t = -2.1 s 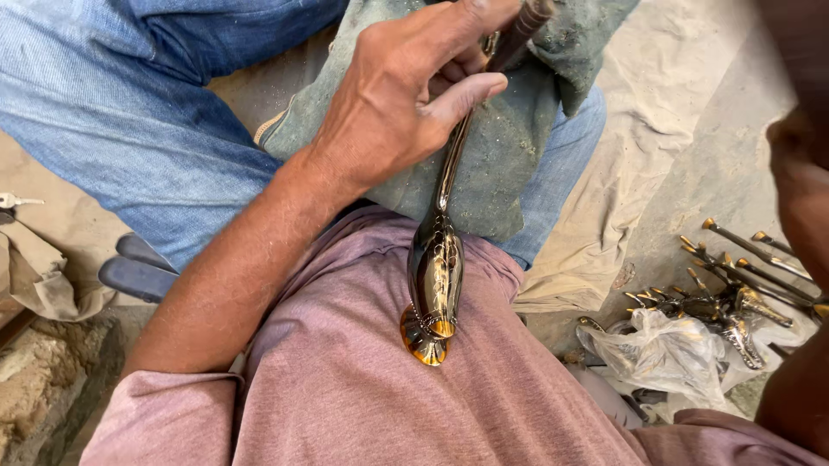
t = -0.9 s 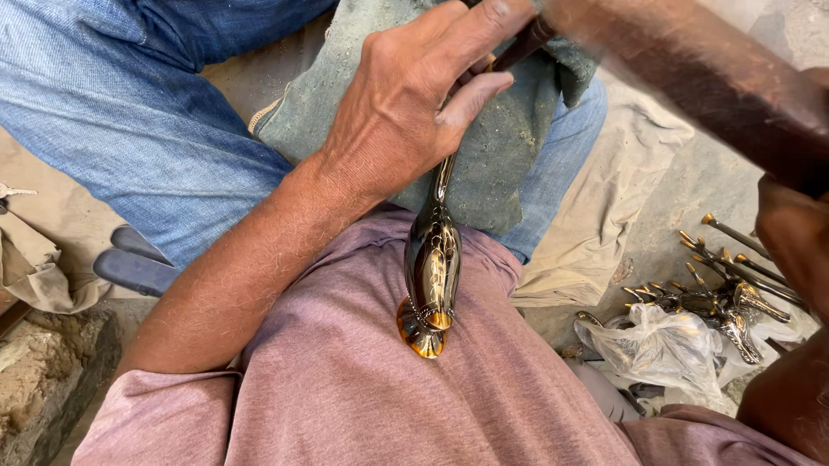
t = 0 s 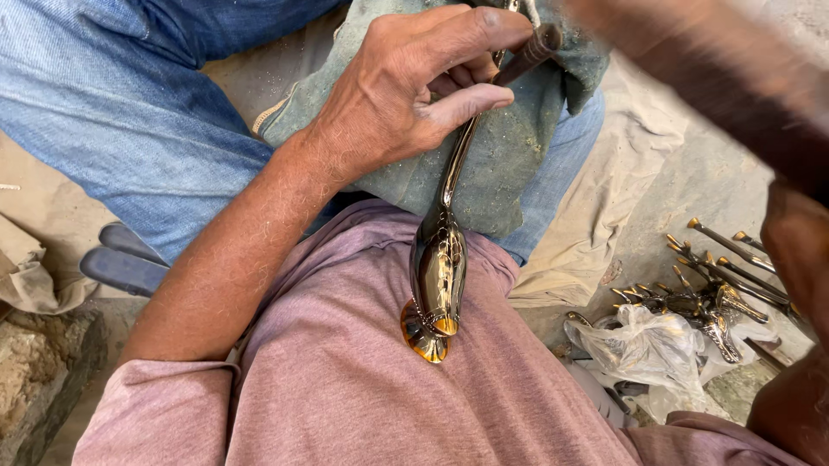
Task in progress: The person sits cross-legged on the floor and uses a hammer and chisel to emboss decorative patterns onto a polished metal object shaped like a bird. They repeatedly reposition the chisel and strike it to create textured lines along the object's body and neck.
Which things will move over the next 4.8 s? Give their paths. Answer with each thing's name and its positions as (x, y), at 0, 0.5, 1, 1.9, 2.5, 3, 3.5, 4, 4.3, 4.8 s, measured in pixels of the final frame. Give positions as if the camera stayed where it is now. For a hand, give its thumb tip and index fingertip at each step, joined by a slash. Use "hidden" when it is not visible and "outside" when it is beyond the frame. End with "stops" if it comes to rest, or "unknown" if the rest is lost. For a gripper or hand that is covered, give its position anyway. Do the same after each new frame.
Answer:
dark metal chisel: (526, 57) (513, 69) (540, 65) (525, 72) (526, 67) (518, 81) (510, 90) (517, 102) (523, 93) (509, 106)
flat wooden mallet stick: (719, 80) (757, 95) (782, 109) (719, 93) (767, 206) (796, 141) (676, 109) (707, 116) (790, 139) (668, 118)
left hand: (497, 100)/(518, 35) (490, 109)/(509, 45) (508, 107)/(534, 40) (495, 113)/(515, 55) (499, 113)/(520, 49) (498, 119)/(508, 67) (493, 123)/(508, 67) (496, 131)/(514, 80) (503, 129)/(519, 73) (494, 136)/(506, 86)
right hand: (767, 151)/(765, 161) (765, 188)/(767, 176) (747, 172)/(762, 138) (754, 165)/(760, 157) (763, 179)/(764, 178) (762, 138)/(755, 138) (802, 165)/(776, 149) (744, 170)/(766, 144) (740, 172)/(757, 147) (738, 167)/(750, 147)

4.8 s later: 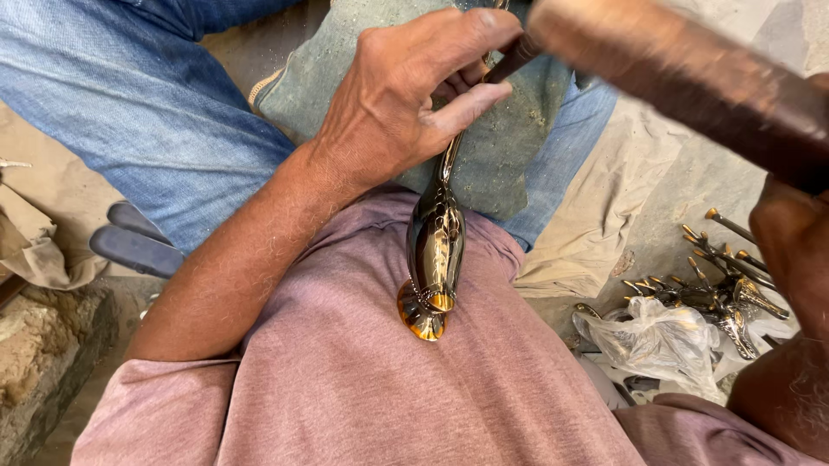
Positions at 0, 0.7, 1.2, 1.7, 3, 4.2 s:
dark metal chisel: (510, 60) (516, 67) (517, 72) (508, 61) (511, 77) (505, 95)
flat wooden mallet stick: (686, 84) (823, 138) (690, 85) (715, 68) (819, 97) (685, 112)
left hand: (495, 97)/(506, 34) (489, 102)/(509, 44) (497, 104)/(506, 51) (488, 102)/(496, 40) (499, 112)/(500, 62) (486, 128)/(498, 74)
right hand: (764, 135)/(778, 112) (767, 137)/(771, 119) (773, 140)/(788, 114) (770, 143)/(791, 113) (763, 129)/(784, 96) (755, 155)/(758, 163)

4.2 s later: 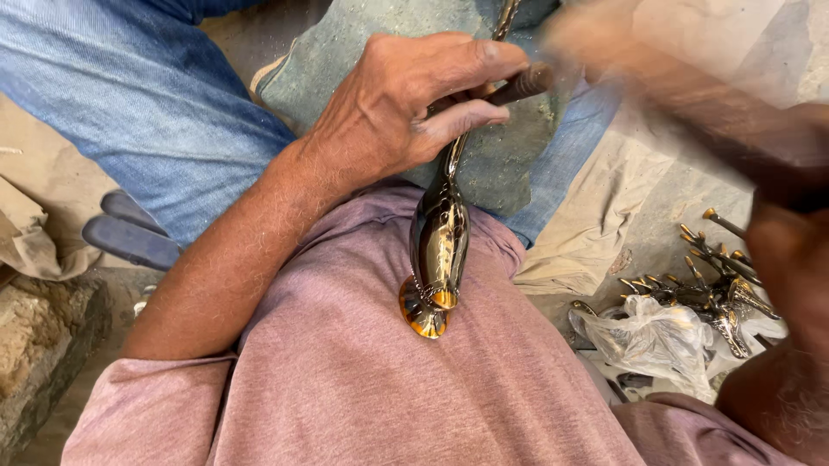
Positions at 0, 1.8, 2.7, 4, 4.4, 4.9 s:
flat wooden mallet stick: (693, 110) (681, 105) (796, 85) (750, 81) (788, 117) (785, 144)
left hand: (495, 121)/(511, 65) (493, 128)/(507, 72) (507, 118)/(505, 65) (491, 129)/(501, 65) (500, 128)/(499, 82) (491, 133)/(499, 77)
right hand: (762, 154)/(764, 163) (779, 153)/(811, 141) (744, 143)/(766, 117) (736, 148)/(756, 124) (720, 146)/(716, 125) (721, 154)/(757, 132)

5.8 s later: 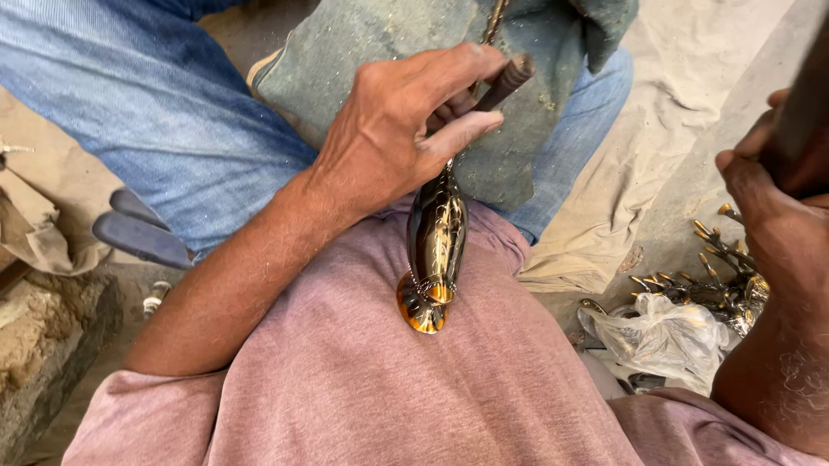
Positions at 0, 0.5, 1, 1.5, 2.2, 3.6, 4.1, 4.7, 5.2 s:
polished metal bird figurine: (438, 208) (438, 208) (438, 208) (438, 208) (372, 177) stops
dark metal chisel: (501, 85) (490, 86) (501, 91) (366, 173) hidden (420, 5) outside (431, 13) (428, 38)
flat wooden mallet stick: (802, 123) (699, 71) (784, 177) (655, 125) (476, 132) (691, 102) (747, 189) (784, 89) (631, 43)
left hand: (497, 126)/(499, 62) (489, 124)/(491, 65) (495, 131)/(496, 68) (394, 179)/(399, 172) (399, 222)/(348, 146) (419, 68)/outside (426, 66)/outside (421, 73)/outside (419, 82)/(414, 11)
right hand: (733, 159)/(764, 130) (751, 139)/(746, 144) (775, 145)/(772, 158) (557, 207)/(581, 175) (455, 250)/(447, 209) (591, 185)/(631, 123) (734, 105)/(745, 141) (702, 92)/(719, 108) (677, 93)/(693, 106)

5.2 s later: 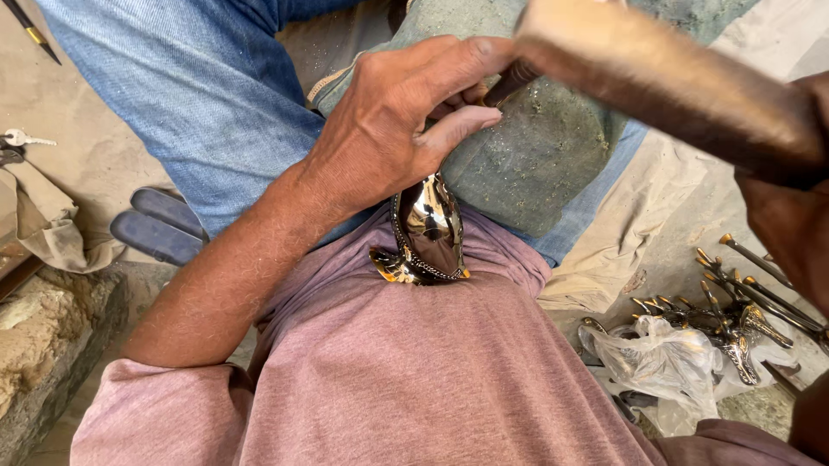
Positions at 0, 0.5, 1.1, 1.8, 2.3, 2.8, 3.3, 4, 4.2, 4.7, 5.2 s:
dark metal chisel: (509, 82) (503, 80) (494, 78) (481, 107) (480, 103) (479, 118) (467, 127) (458, 122) (450, 137) (435, 135) (472, 79)
flat wooden mallet stick: (674, 88) (783, 79) (743, 77) (632, 111) (682, 93) (631, 122) (637, 106) (699, 105) (701, 108) (577, 116) (766, 117)
left hand: (490, 119)/(504, 59) (486, 126)/(495, 68) (487, 129)/(494, 64) (480, 134)/(482, 80) (477, 143)/(484, 85) (468, 150)/(472, 98) (465, 153)/(465, 108) (458, 156)/(452, 107) (454, 158)/(452, 118) (445, 154)/(433, 122) (485, 121)/(472, 71)
right hand: (717, 140)/(728, 152) (709, 145)/(722, 155) (706, 158)/(721, 163) (702, 159)/(719, 151) (685, 165)/(706, 176) (671, 168)/(700, 159) (650, 172)/(682, 164) (649, 170)/(676, 171) (647, 169)/(676, 168) (653, 158)/(686, 150) (687, 140)/(704, 148)

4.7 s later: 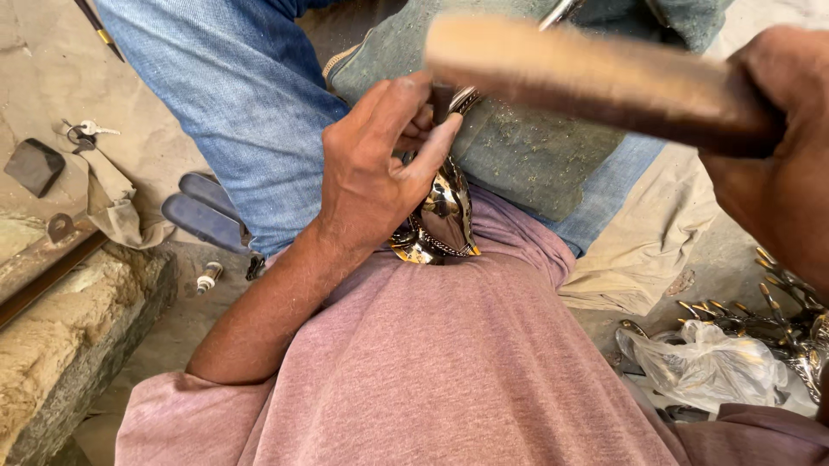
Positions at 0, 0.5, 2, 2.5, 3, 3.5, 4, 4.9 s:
dark metal chisel: (440, 101) (470, 33) outside (559, 17) (453, 15) (413, 105) (434, 98) (422, 93)
flat wooden mallet stick: (602, 85) outside (791, 187) (820, 206) (761, 130) (742, 69) (598, 50) (685, 48)
left hand: (453, 122)/(437, 86) (487, 79)/(468, 23) (520, 46)/outside (521, 72)/outside (470, 72)/(457, 13) (445, 123)/(415, 81) (451, 126)/(430, 84) (452, 121)/(423, 104)
right hand: (688, 125)/(730, 117) (737, 111)/(760, 121) (704, 106)/(749, 96) (784, 132)/(793, 162) (698, 104)/(770, 78) (759, 84)/(747, 74) (699, 110)/(702, 80) (708, 115)/(703, 63)

